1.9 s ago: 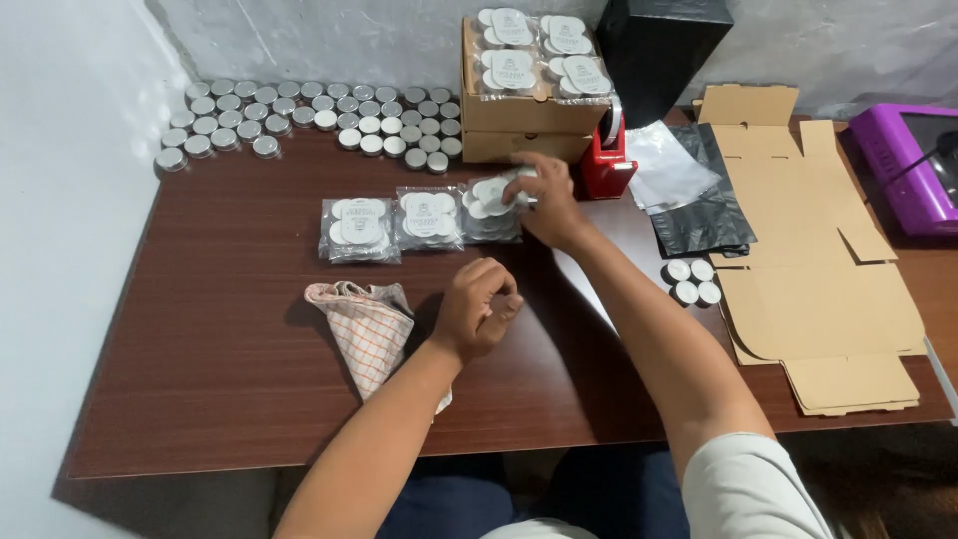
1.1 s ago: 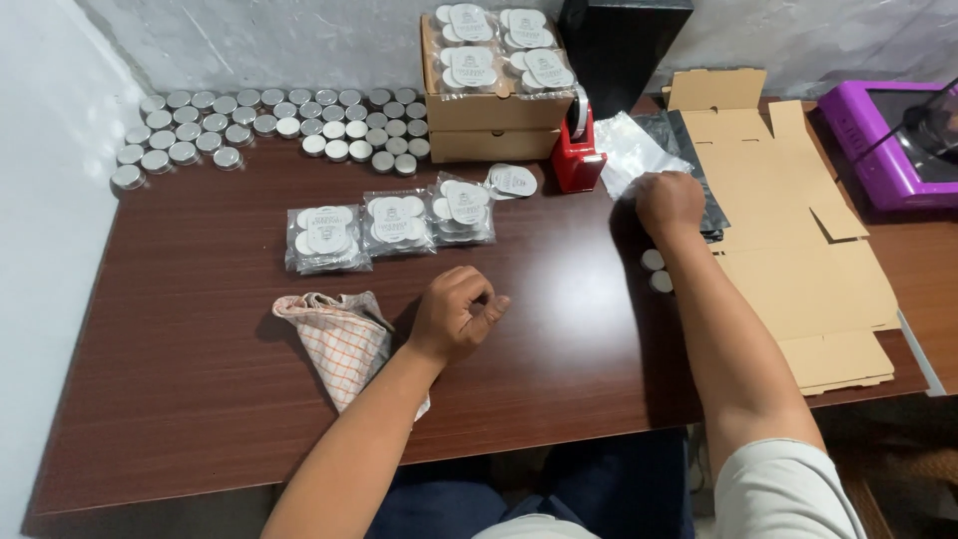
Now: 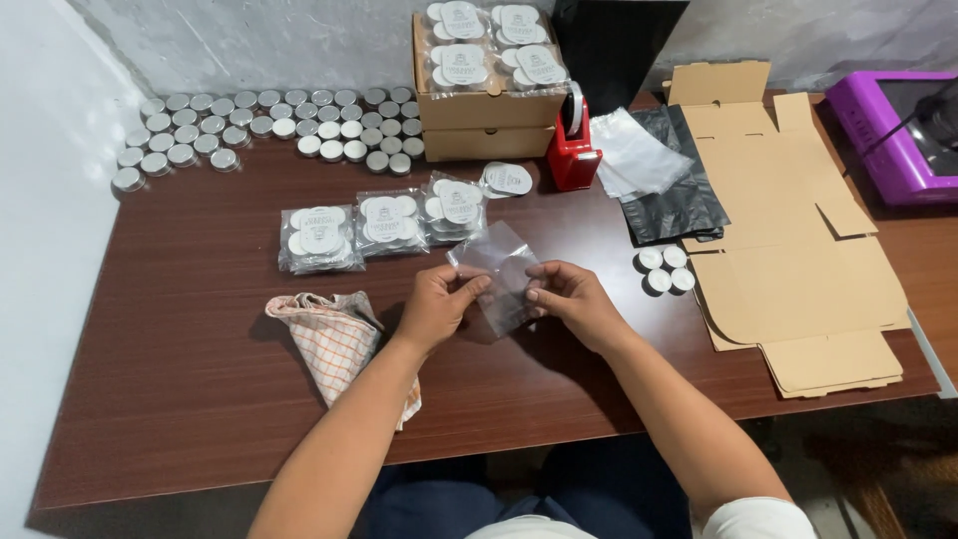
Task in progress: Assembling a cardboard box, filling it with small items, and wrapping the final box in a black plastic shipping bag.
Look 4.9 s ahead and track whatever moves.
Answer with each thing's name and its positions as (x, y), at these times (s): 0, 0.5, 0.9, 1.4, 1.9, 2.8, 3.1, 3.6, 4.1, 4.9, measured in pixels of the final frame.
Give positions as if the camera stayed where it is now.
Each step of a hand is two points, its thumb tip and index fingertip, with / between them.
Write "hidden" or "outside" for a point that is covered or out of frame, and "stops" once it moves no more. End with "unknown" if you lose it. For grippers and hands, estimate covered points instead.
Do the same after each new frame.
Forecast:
small clear plastic bag: (497, 279) (500, 309) (520, 303) (505, 283) (498, 283) (501, 271) stops
white tealight candle: (659, 280) (659, 280) (659, 280) (659, 280) (659, 280) (659, 280) (632, 294) (586, 318) (535, 314) (508, 250)
left hand: (494, 281)/(493, 274) (500, 282)/(499, 282) (502, 290)/(505, 282) (484, 287)/(498, 287) (483, 287)/(497, 286) (497, 317)/(496, 313) (503, 314)/(498, 313) (514, 318)/(503, 315) (515, 322)/(516, 319) (510, 314)/(513, 310)
right hand: (526, 294)/(526, 275) (519, 298)/(517, 271) (540, 280)/(542, 269) (534, 288)/(525, 276) (536, 290)/(525, 284) (525, 307)/(522, 300) (628, 270)/(630, 252) (581, 328)/(577, 308) (546, 328)/(552, 328) (656, 303)/(672, 281)

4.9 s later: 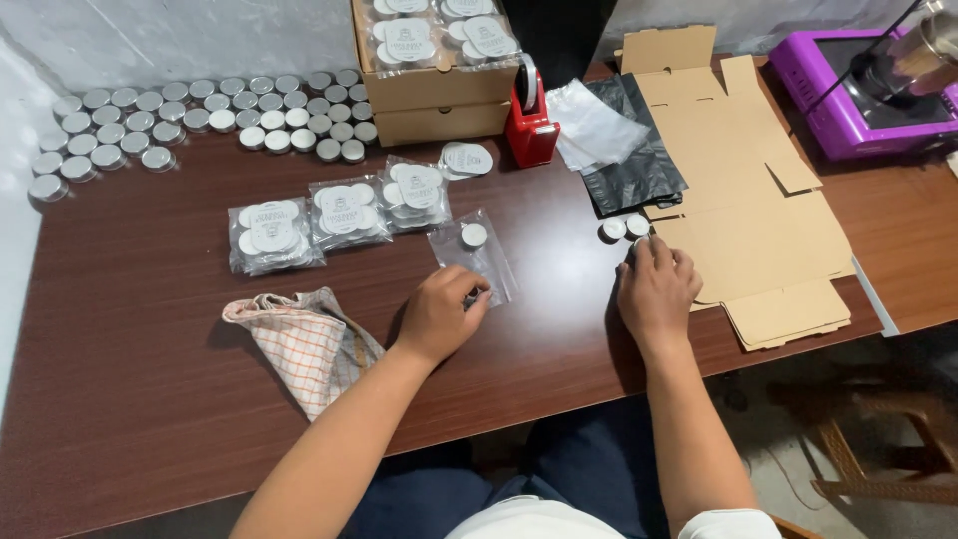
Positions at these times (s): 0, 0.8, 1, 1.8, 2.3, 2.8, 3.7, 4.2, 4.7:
white tealight candle: (645, 249) (495, 308) (494, 305) (451, 239) stops
white tealight candle: (612, 229) (612, 229) (612, 229) (612, 231) (503, 297) (473, 248) stops
white tealight candle: (638, 225) (638, 225) (638, 225) (638, 225) (638, 225) (638, 225) (501, 290) (490, 263) (490, 263)
right hand: (624, 272)/(639, 249) (503, 324)/(505, 312) (504, 323)/(506, 316) (599, 259)/(596, 233) (506, 314)/(508, 291) (519, 312)/(514, 294) (503, 309)/(510, 296) (508, 315)/(508, 274) (495, 333)/(498, 305)

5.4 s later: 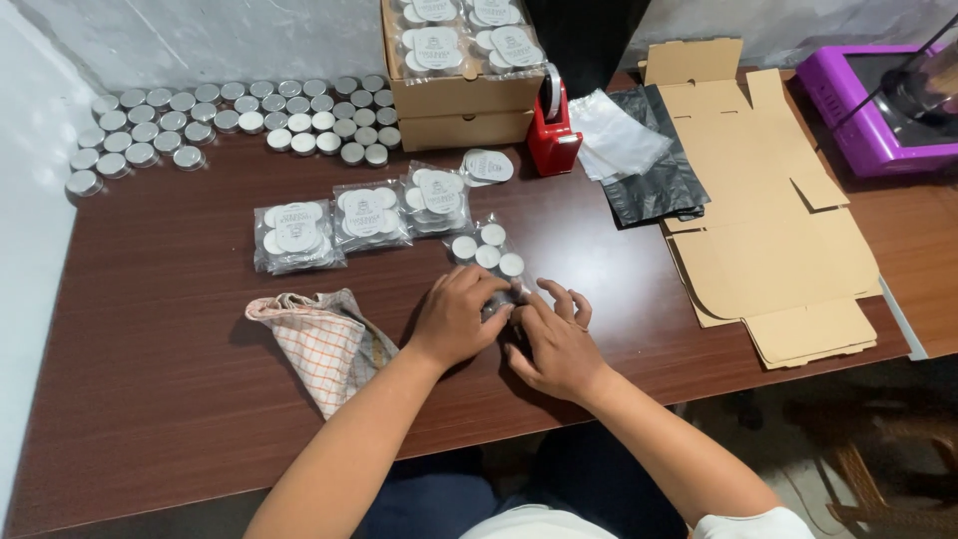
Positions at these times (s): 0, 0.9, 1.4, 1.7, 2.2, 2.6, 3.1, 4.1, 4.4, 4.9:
white tealight candle: (510, 265) (505, 285) (505, 287) (506, 287) (507, 283) (507, 280) (507, 278) (511, 275) (512, 272) hidden
white printed paper label: hidden (483, 165) (492, 169) (522, 171) (519, 313) (513, 285) (511, 295) (514, 325) (519, 298) (517, 281)
left hand: (508, 307)/(507, 288) (506, 323)/(487, 283) (495, 316)/(485, 296) (496, 309)/(487, 297) (500, 296)/(489, 299) (500, 299)/(491, 300) (500, 299)/(492, 301) (506, 294)/(494, 297) (509, 301)/(497, 303) (509, 307)/(499, 307)
right hand: (510, 350)/(519, 328) (508, 196)/(501, 167) (513, 185)/(510, 185) (546, 178)/(542, 175) (524, 329)/(532, 336) (516, 303)/(525, 315) (532, 306)/(527, 304) (525, 319)/(526, 309) (533, 295)/(557, 298) (522, 313)/(527, 300)

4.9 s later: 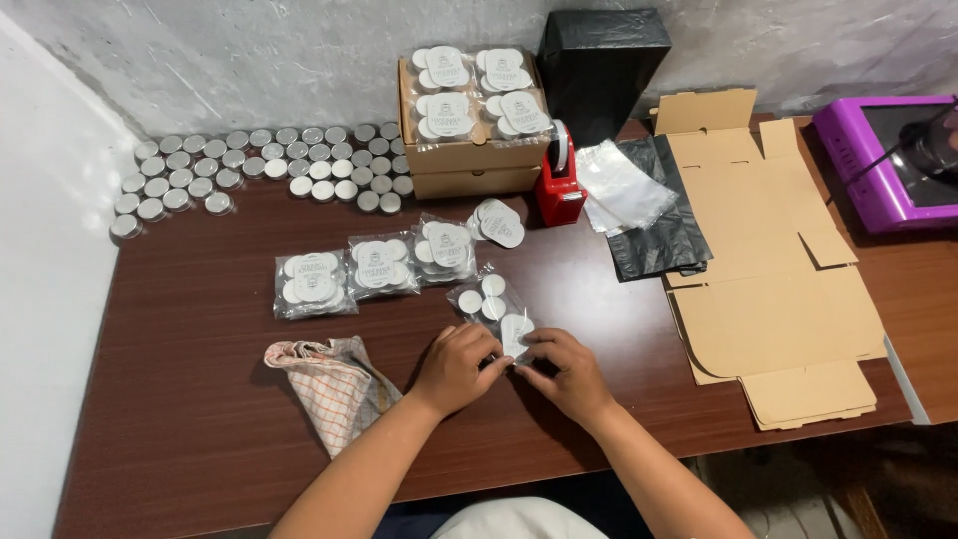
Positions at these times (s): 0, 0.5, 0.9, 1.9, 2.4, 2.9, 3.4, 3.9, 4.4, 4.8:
small clear plastic bag: (491, 310) (492, 313) (490, 316) (496, 321) (504, 327) (504, 337) (501, 329) (501, 329) (507, 336) (502, 346)
white printed paper label: (516, 335) (514, 325) (504, 323) (505, 318) (504, 324) (499, 337) (495, 328) (491, 319) hidden hidden
left hand: (507, 359)/(498, 358) (509, 365)/(498, 363) (508, 369)/(495, 365) (517, 373)/(482, 300) (511, 373)/(490, 300) (483, 371)/(494, 306) (489, 362)/(491, 301) (485, 386)/(497, 344) (491, 346)/(500, 347) (496, 351)/(491, 319)
right hand: (520, 365)/(525, 353) (523, 351)/(532, 314) (531, 343)/(521, 320) (519, 346)/(520, 317) (526, 352)/(524, 317) (525, 353)/(524, 324) (524, 346)/(525, 318) (540, 366)/(528, 319) (526, 366)/(523, 325) (504, 327)/(509, 326)

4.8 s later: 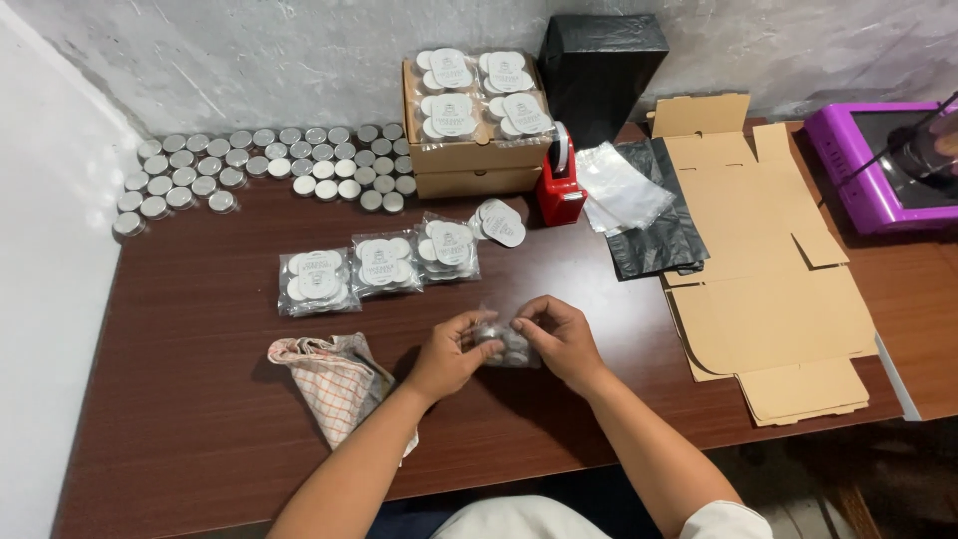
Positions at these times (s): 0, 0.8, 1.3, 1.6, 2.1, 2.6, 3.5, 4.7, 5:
small clear plastic bag: (507, 341) (493, 358) (510, 357) (509, 355) (508, 363) (511, 359) (512, 359) (508, 353) (505, 353)
left hand: (502, 346)/(497, 315) (485, 317)/(484, 310) (491, 336)/(486, 311) (491, 345)/(495, 321) (488, 371)/(486, 362) (506, 389)/(494, 372) (507, 389)/(495, 370) (504, 378)/(498, 363) (501, 377)/(496, 362)
right hand: (510, 323)/(515, 321) (509, 334)/(511, 324) (520, 324)/(519, 316) (532, 327)/(526, 318) (530, 356)/(528, 350) (529, 364)/(530, 361) (577, 176)/(579, 177) (514, 350)/(518, 336) (511, 350)/(521, 339)

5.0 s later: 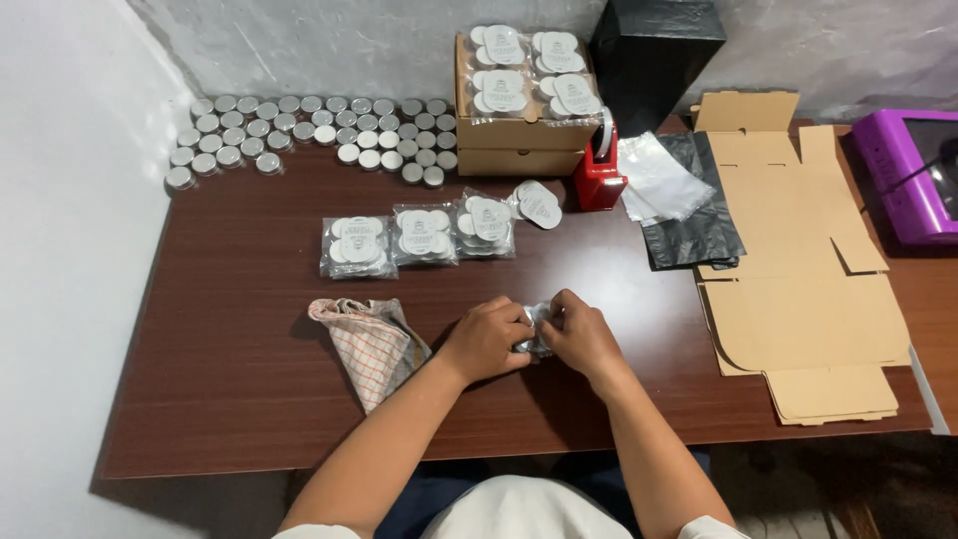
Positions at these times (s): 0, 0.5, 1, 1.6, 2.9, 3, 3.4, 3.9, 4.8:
small clear plastic bag: (534, 329) (541, 328) (532, 330) (519, 337) (483, 221) stops
left hand: (528, 352)/(524, 338) (533, 357)/(523, 338) (533, 363)/(516, 328) (525, 354)/(501, 311) (516, 320)/(501, 298) (516, 321)/(503, 298) (513, 318)/(502, 298) (504, 317)/(495, 296) (507, 311)/(497, 287)
right hand: (541, 326)/(551, 317) (566, 373)/(584, 351) (542, 358)/(546, 305) (531, 340)/(529, 311) (481, 264)/(469, 203) (472, 266)/(469, 201) (466, 264)/(466, 197) (460, 256)/(470, 200) (718, 341)/(754, 321)

